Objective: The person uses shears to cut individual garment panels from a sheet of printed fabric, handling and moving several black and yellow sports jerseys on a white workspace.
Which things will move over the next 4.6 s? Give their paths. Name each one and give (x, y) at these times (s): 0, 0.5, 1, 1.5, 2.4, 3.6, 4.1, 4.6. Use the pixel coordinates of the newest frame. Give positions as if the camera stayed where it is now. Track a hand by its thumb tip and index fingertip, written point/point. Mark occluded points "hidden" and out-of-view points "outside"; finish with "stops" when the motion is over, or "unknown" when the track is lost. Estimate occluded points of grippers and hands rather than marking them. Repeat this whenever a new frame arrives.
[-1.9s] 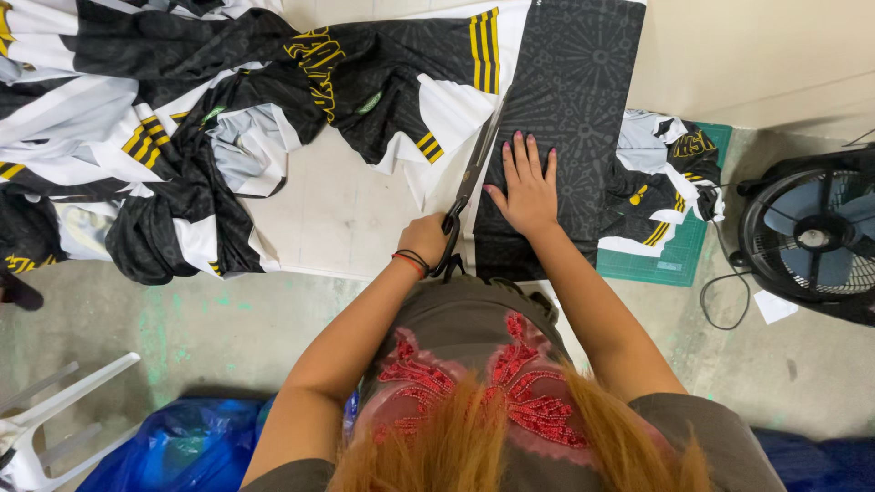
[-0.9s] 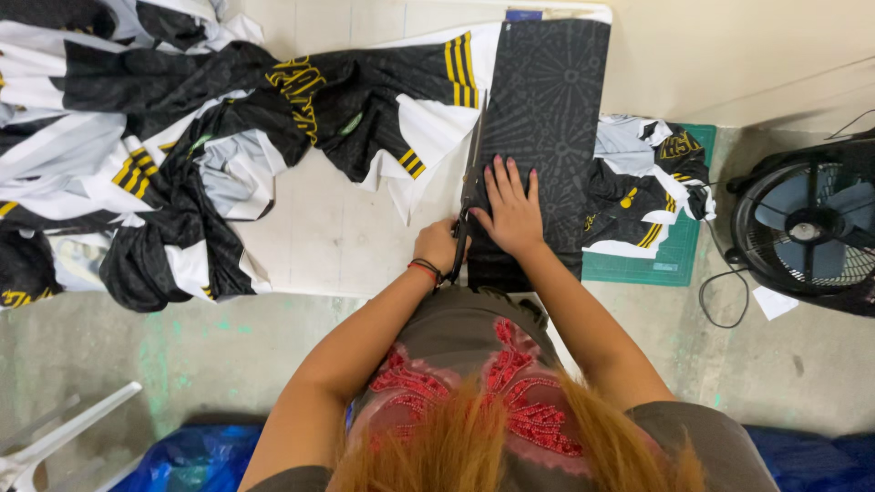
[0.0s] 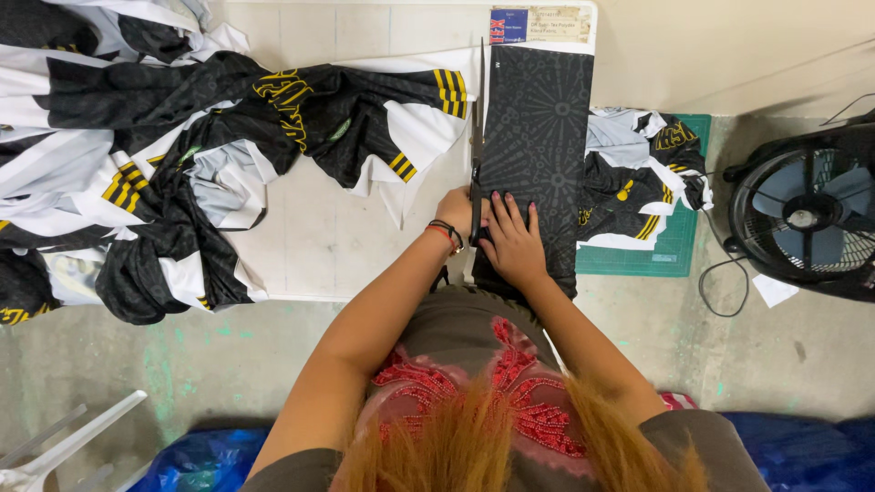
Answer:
large black-handled shears: (477, 161) (476, 147) (459, 142) (490, 156) (570, 194) (570, 194) (570, 194) hidden
black patterned fabric panel: (533, 161) (532, 170) (527, 171) (620, 179) hidden hidden hidden hidden
black and white jersey fabric with yellow stripes: (342, 115) (342, 115) (342, 115) (342, 115) (348, 100) (516, 119) (554, 108) hidden
Orbista number 3 jersey fabric: hidden hidden hidden hidden hidden (324, 115) (339, 146) (378, 116)
left hand: (487, 200)/(487, 200) (486, 185)/(489, 190) (467, 167)/(468, 176) (488, 199)/(461, 177) (374, 221)/(362, 189) (390, 187)/(391, 159) outside outside
right hand: (482, 242)/(488, 208) (479, 251)/(487, 218) (484, 240)/(488, 213) (677, 139)/(691, 136) (311, 110)/(297, 88) (557, 112)/(579, 73) (548, 179)/(559, 157) unknown

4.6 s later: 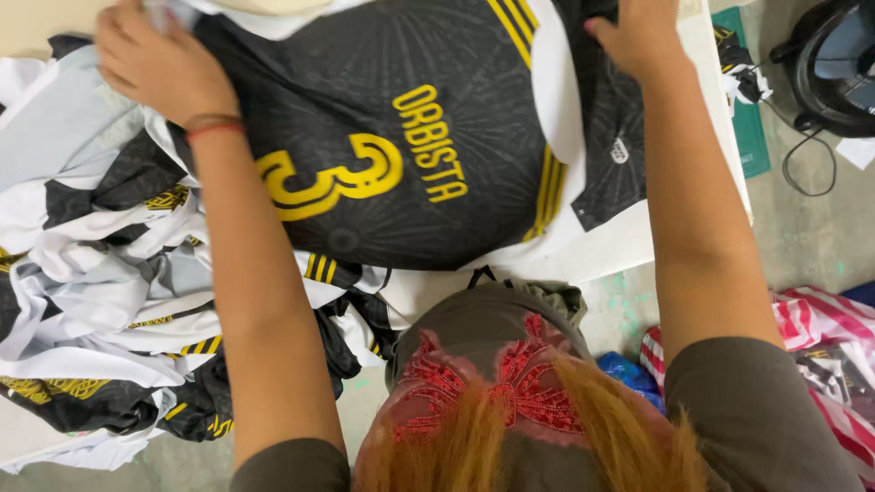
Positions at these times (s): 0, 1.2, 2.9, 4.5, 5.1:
black patterned fabric panel: hidden (601, 124) (819, 28) (655, 61) (519, 79)
Orbista number 3 jersey fabric: (396, 144) (425, 145) (466, 122) (305, 146) (339, 145)
left hand: (173, 22)/(136, 3) (451, 242)/(437, 218) (399, 232)/(399, 203) (163, 195)/(150, 184) (250, 199)/(240, 169)

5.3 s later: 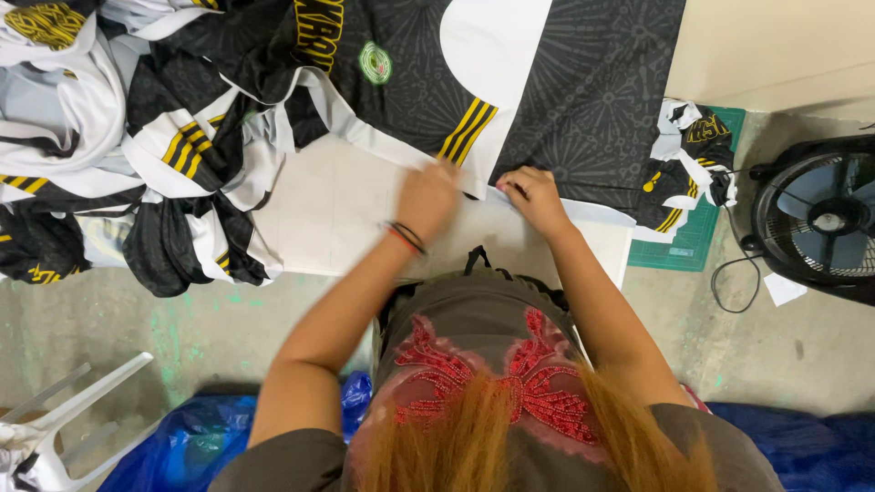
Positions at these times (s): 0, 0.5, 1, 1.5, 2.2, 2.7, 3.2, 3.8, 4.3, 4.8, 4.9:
large black-handled shears: hidden hidden hidden (463, 195) (456, 247) (474, 258) (505, 253) (518, 231) (527, 210) (536, 188) (536, 188)
black patterned fabric panel: (595, 102) (581, 91) (593, 92) (605, 87) (602, 102) (595, 105) (591, 93) (589, 94) (588, 89) stops
Orbista number 3 jersey fabric: (390, 75) (385, 72) (395, 65) (413, 70) (423, 79) stops
left hand: (448, 182)/(450, 172) (477, 202)/(476, 193) (492, 160)/(488, 144) (451, 231)/(441, 219) (439, 306)/(437, 272) (469, 299)/(466, 273) (496, 288)/(490, 264) (499, 267)/(493, 249) (511, 253)/(502, 236) (519, 229)/(511, 219) (516, 229)/(508, 218)
right hand: (503, 190)/(502, 186) (495, 192)/(494, 170) (505, 175)/(505, 165) (525, 160)/(521, 145) (516, 181)/(536, 124) (523, 191)/(538, 132) (521, 188)/(546, 121) (518, 201)/(550, 126) (519, 209)/(547, 137) stops

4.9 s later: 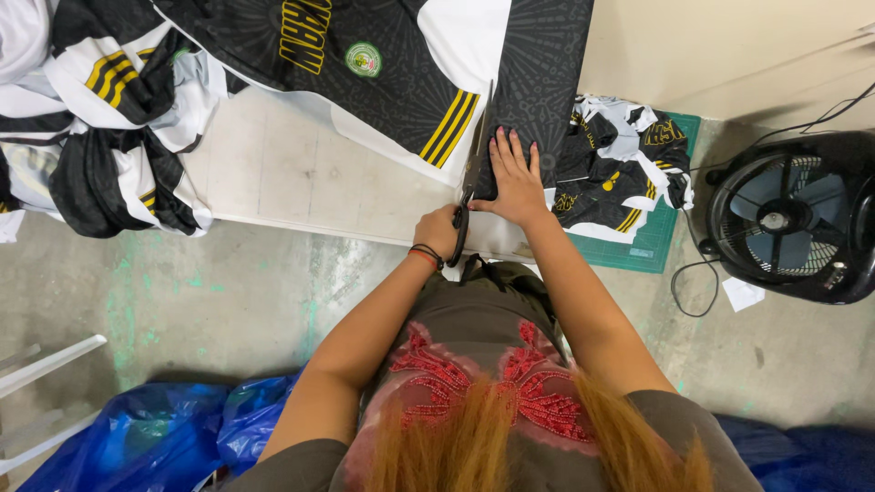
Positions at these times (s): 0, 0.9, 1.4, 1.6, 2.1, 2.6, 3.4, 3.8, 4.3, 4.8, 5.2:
large black-handled shears: (470, 180) (485, 139) (479, 129) (481, 134) (476, 140) (478, 133) (487, 136) (489, 138) (491, 131) (485, 124) (475, 133)
black patterned fabric panel: (537, 85) (534, 89) (531, 90) (532, 95) (527, 102) (523, 121) (522, 134) (523, 143) (528, 148) (529, 206) (671, 126)
left hand: (466, 225)/(460, 214) (478, 191)/(471, 184) (475, 187)/(471, 179) (475, 189)/(472, 181) (476, 197)/(468, 185) (477, 192)/(473, 182) (483, 190)/(475, 180) (482, 193)/(474, 181) (482, 185)/(480, 177) (480, 177)/(462, 175) (466, 184)/(457, 168)
right hand: (470, 211)/(497, 142) (472, 230)/(493, 163) (483, 231)/(490, 185) (493, 183)/(489, 156) (479, 209)/(498, 159) (473, 243)/(491, 198) (505, 235)/(494, 218) (505, 229)/(496, 211) (504, 230)/(496, 215) (552, 198)/(550, 187) (740, 86)/(744, 77)

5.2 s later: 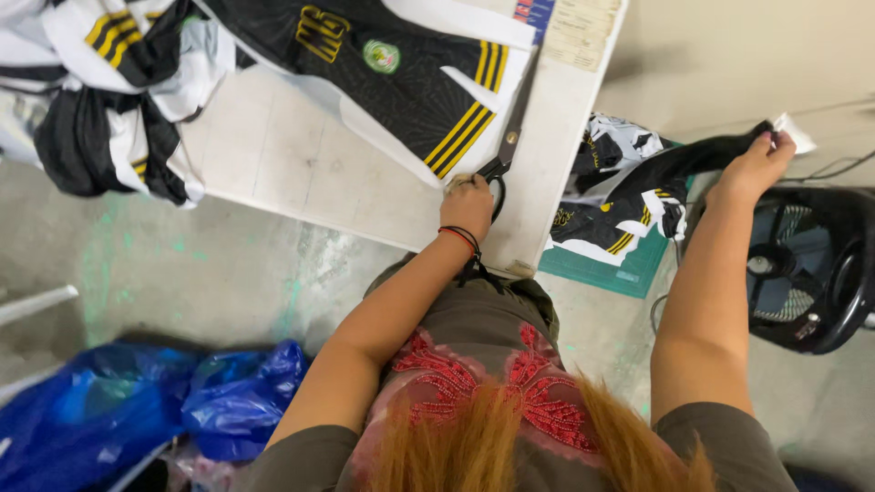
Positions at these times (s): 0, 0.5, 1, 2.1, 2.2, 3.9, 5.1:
large black-handled shears: (507, 148) (492, 165) stops
Orbista number 3 jersey fabric: (376, 61) (367, 65) (431, 87) hidden hidden hidden hidden
Sepak Takraw jersey fabric: hidden hidden hidden (531, 149) (542, 149) (451, 13) (451, 4)
left hand: (482, 194)/(474, 178) (393, 153)/(394, 141) (268, 71)/(253, 28) (232, 32)/(241, 20) (221, 18)/(231, 6) outside outside
right hand: (764, 131)/(769, 123) (439, 90)/(436, 71) (264, 6)/outside (664, 112)/(655, 105) (677, 107)/(665, 99) (774, 110)/(779, 74) (641, 12)/(630, 3)

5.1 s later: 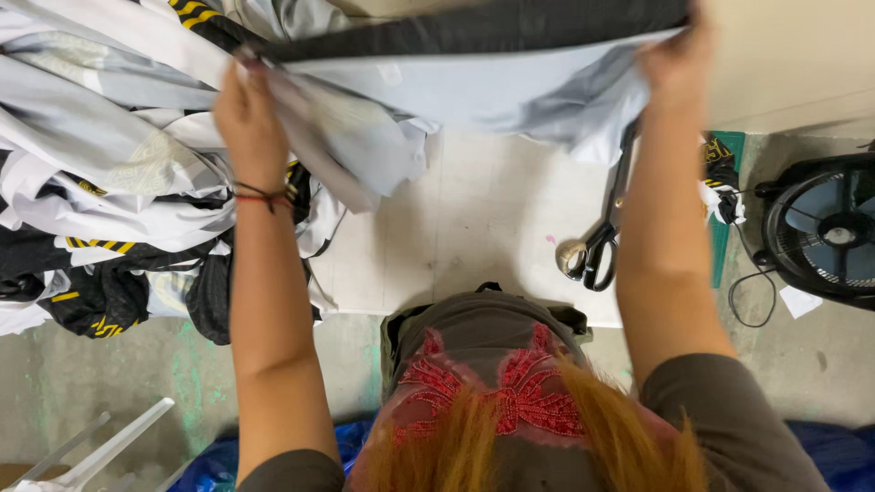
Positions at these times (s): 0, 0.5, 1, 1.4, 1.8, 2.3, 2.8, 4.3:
large black-handled shears: (611, 212) (611, 212) (611, 212) (611, 212) (611, 212) (611, 212) (611, 212) (559, 204)
Sepak Takraw jersey fabric: (479, 61) (551, 106) (519, 129) (525, 135) (524, 151) (511, 86) (593, 111) (605, 126)
left hand: (258, 66)/(266, 61) (222, 176)/(232, 146) (325, 207)/(328, 193) (327, 220)/(323, 215) (340, 230)/(338, 218) (363, 134)/(366, 112) (263, 97)/(269, 69) (553, 214)/(556, 196)
right hand: (663, 12)/(648, 6) (820, 149)/(802, 114) (714, 194)/(694, 179) (720, 209)/(701, 189) (727, 239)/(730, 242) (618, 139)/(605, 114) unknown

